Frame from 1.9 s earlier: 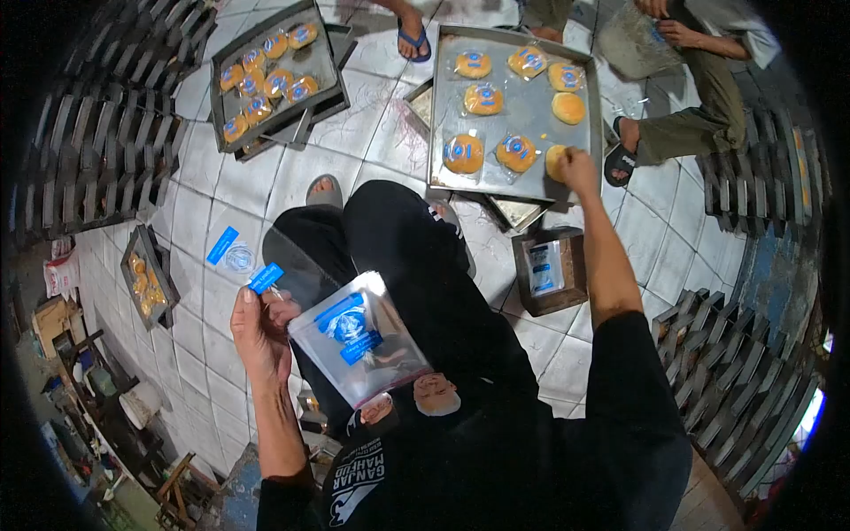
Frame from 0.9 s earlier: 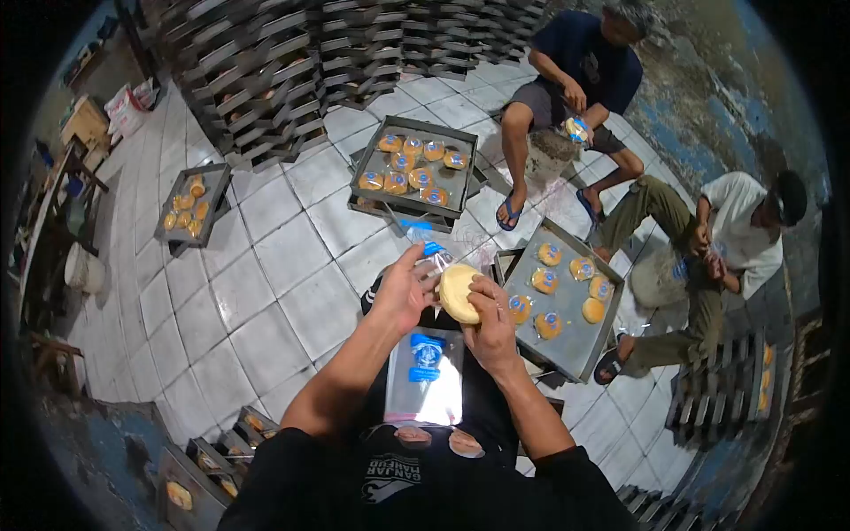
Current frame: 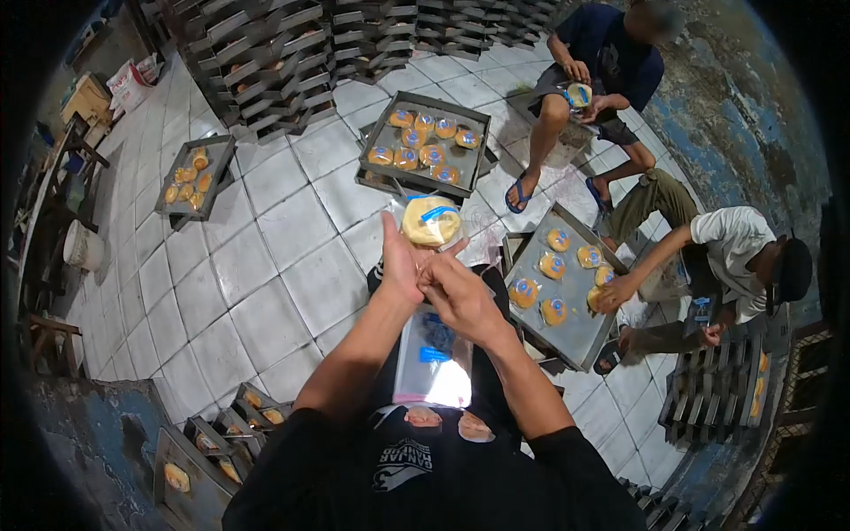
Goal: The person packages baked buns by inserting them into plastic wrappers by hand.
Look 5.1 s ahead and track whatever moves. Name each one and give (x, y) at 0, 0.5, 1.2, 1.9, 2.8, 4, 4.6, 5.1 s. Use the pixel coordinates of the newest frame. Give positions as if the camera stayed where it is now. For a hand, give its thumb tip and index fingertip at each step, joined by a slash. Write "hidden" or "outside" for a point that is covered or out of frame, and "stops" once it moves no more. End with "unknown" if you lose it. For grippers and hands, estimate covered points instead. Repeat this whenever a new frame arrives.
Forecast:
round golden bun: (430, 220) (411, 280) (417, 280) (466, 296) (421, 164) stops
clear wrapper with blue label: (430, 223) (412, 276) (417, 271) (466, 296) (421, 164) stops
round golden bun: hidden hidden hidden hidden hidden (564, 282) (470, 270) (442, 248)
clear wrapper with blue label: hidden hidden hidden hidden (480, 281) (462, 202) (449, 230) (443, 243)
left hand: (393, 209)/(436, 205) (376, 240)/(397, 231) (376, 230)/(396, 242) (433, 277)/(430, 290) (428, 301)/(426, 309) (419, 220)/(427, 227) (440, 244)/(463, 248) (421, 264)/(440, 251)
right hand: (424, 297)/(432, 294) (441, 276)/(442, 264) (444, 251)/(445, 258) (471, 311)/(472, 292) (535, 336)/(528, 332) (560, 286)/(561, 282) (475, 295)/(475, 273) (444, 290)/(439, 247)

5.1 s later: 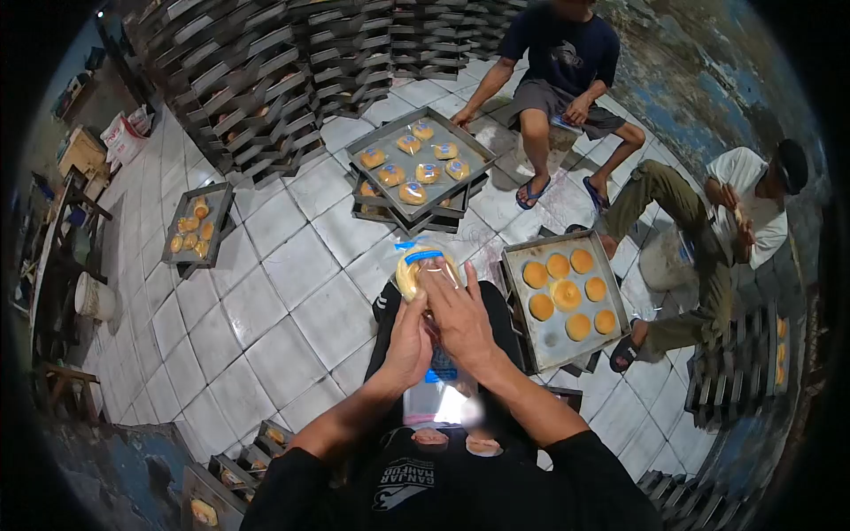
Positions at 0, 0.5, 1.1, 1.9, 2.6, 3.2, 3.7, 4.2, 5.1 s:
round golden bun: (424, 272) (429, 243) (379, 259) (442, 301) (399, 304) (547, 335) (550, 341) stops
clear wrapper with blue label: (424, 267) (429, 246) (384, 265) (440, 298) (399, 304) (547, 335) (550, 341) stops
round golden bun: (578, 325) (578, 325) (578, 325) (578, 325) (578, 325) (578, 325) (578, 325) (578, 325) (524, 273)
clear wrapper with blue label: hidden hidden hidden hidden hidden hidden (451, 359) (415, 265) (429, 247)
left hand: (410, 289)/(428, 274) (387, 238)/(427, 230) (334, 255)/(369, 239) (388, 264)/(403, 264) (370, 306)/(381, 317) (429, 348)/(431, 316) (420, 371)/(429, 362) (420, 281)/(417, 279) (418, 242)/(422, 249)
right hand: (436, 311)/(424, 271) (425, 308)/(423, 297) (434, 391)/(438, 379) (447, 270)/(453, 277) (442, 306)/(448, 323) (554, 347)/(580, 331) (476, 373)/(494, 332) (562, 300)/(567, 302) (532, 289)/(537, 267)

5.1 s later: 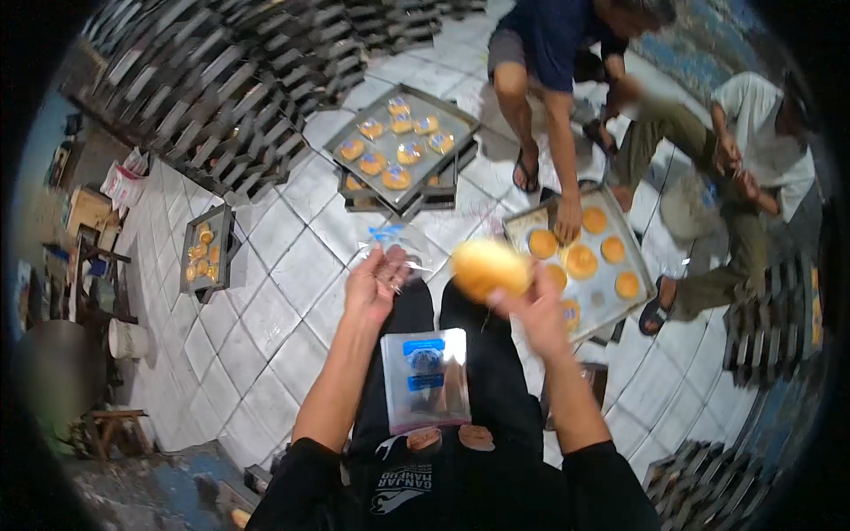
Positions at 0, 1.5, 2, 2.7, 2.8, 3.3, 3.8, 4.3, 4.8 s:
round golden bun: (490, 269) (364, 273) (390, 272) (421, 307) (418, 311) (431, 285) (451, 309) (604, 304) (604, 304)
clear wrapper with blue label: (390, 250) (372, 266) (401, 269) (431, 300) (428, 304) (435, 273) (453, 309) (604, 304) (604, 304)
left hand: (377, 247)/(383, 253) (316, 279)/(353, 263) (328, 275)/(360, 262) (334, 303)/(375, 294) (322, 299)/(347, 283) (323, 278)/(339, 287) (383, 315)/(387, 322) (407, 360)/(398, 328) (416, 350)/(404, 324)
right hand: (493, 294)/(504, 261) (362, 358)/(364, 344) (364, 393)/(372, 381) (381, 356)/(380, 334) (378, 347)/(379, 330) (395, 261)/(410, 277) (423, 340)/(426, 320) (567, 337)/(575, 325) (590, 255)/(591, 250)

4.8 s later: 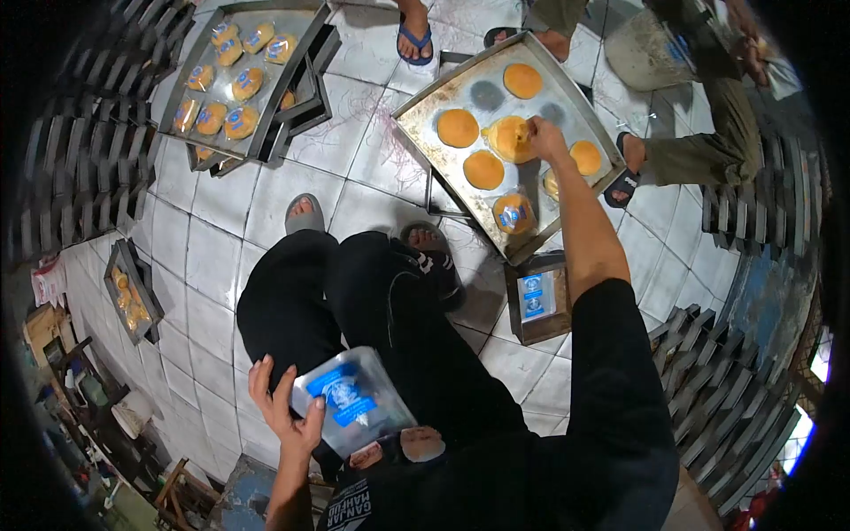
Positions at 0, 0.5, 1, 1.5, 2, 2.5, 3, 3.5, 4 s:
large golden bun: (511, 138) (513, 140) (514, 140) (506, 144) (529, 164) (541, 170) (513, 184) (558, 224) (515, 156)
clear wrapper with blue label: hidden hidden hidden hidden hidden hidden (335, 407) (348, 415) (241, 329)
left hand: (320, 396)/(292, 370) (317, 400)/(288, 371) (316, 400)/(288, 373) (314, 400)/(289, 373) (315, 400)/(287, 370) (312, 416)/(270, 384) (312, 421)/(304, 406) (340, 444)/(335, 447) (255, 360)/(264, 359)
right hand: (528, 132)/(529, 124) (519, 123)/(529, 120) (518, 133)/(525, 124) (521, 148)/(527, 137) (549, 171)/(549, 160) (573, 183)/(576, 169) (523, 196)/(531, 171) (431, 370)/(422, 353) (509, 184)/(536, 138)

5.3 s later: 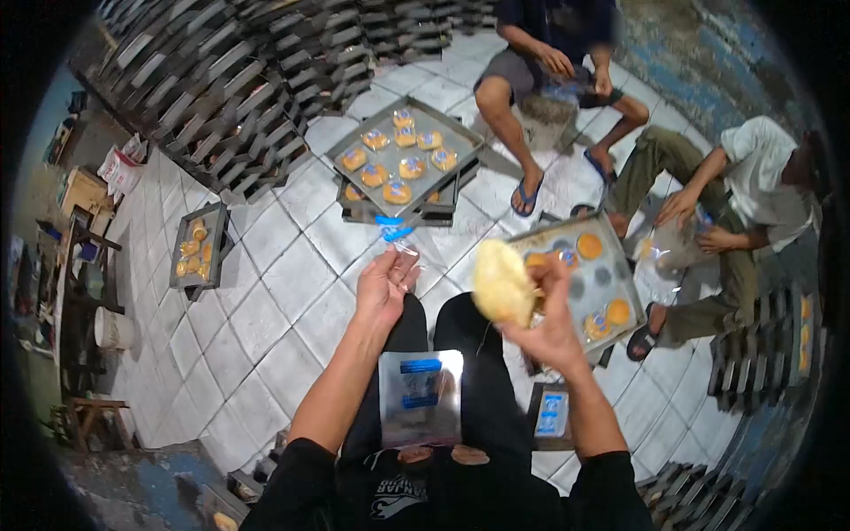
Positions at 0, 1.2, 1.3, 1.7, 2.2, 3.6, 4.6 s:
large golden bun: (503, 283) (389, 300) (376, 305) (357, 298) (318, 316) (312, 303) (355, 327)
clear wrapper with blue label: (397, 244) (378, 261) (373, 261) (374, 273) (341, 297) (338, 289) (372, 318)
left hand: (389, 247)/(396, 253) (375, 271)/(408, 258) (360, 265)/(394, 252) (357, 271)/(391, 253) (347, 279)/(377, 264) (294, 284)/(324, 267) (356, 282)/(375, 283)
right hand: (502, 325)/(544, 257) (404, 313)/(441, 246) (399, 324)/(421, 258) (407, 305)/(397, 296) (381, 317)/(370, 308) (379, 379)/(383, 358) (401, 282)/(410, 278)

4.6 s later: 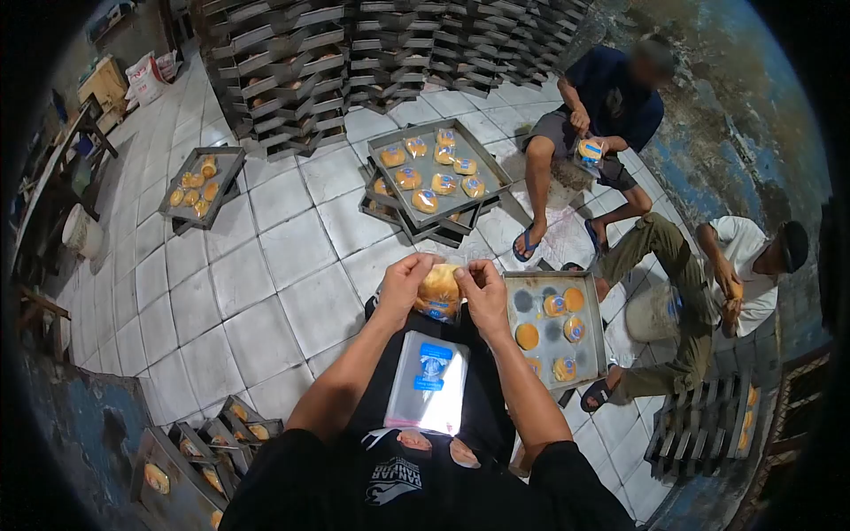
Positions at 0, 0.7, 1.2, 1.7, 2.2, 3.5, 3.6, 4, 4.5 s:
large golden bun: (438, 289) (433, 270) (422, 284) (420, 307) (436, 287) (165, 166) (165, 166) hidden hidden
clear wrapper with blue label: (438, 289) (433, 267) (424, 281) (421, 298) (437, 287) (165, 166) (165, 166) hidden hidden
left hand: (429, 256)/(441, 263) (396, 246)/(407, 248) (391, 253)/(401, 266) (384, 251)/(394, 261) (394, 281)/(406, 288) (256, 226)/(261, 224) (324, 270)/(328, 268) (423, 365)/(408, 351) (412, 372)/(427, 359)
right hand: (460, 270)/(463, 269) (477, 269)/(477, 266) (471, 271)/(462, 281) (457, 258)/(452, 274) (465, 308)/(453, 315) (467, 317)/(469, 305) (469, 330)/(471, 319) (467, 355)/(477, 328) (462, 376)/(468, 350)

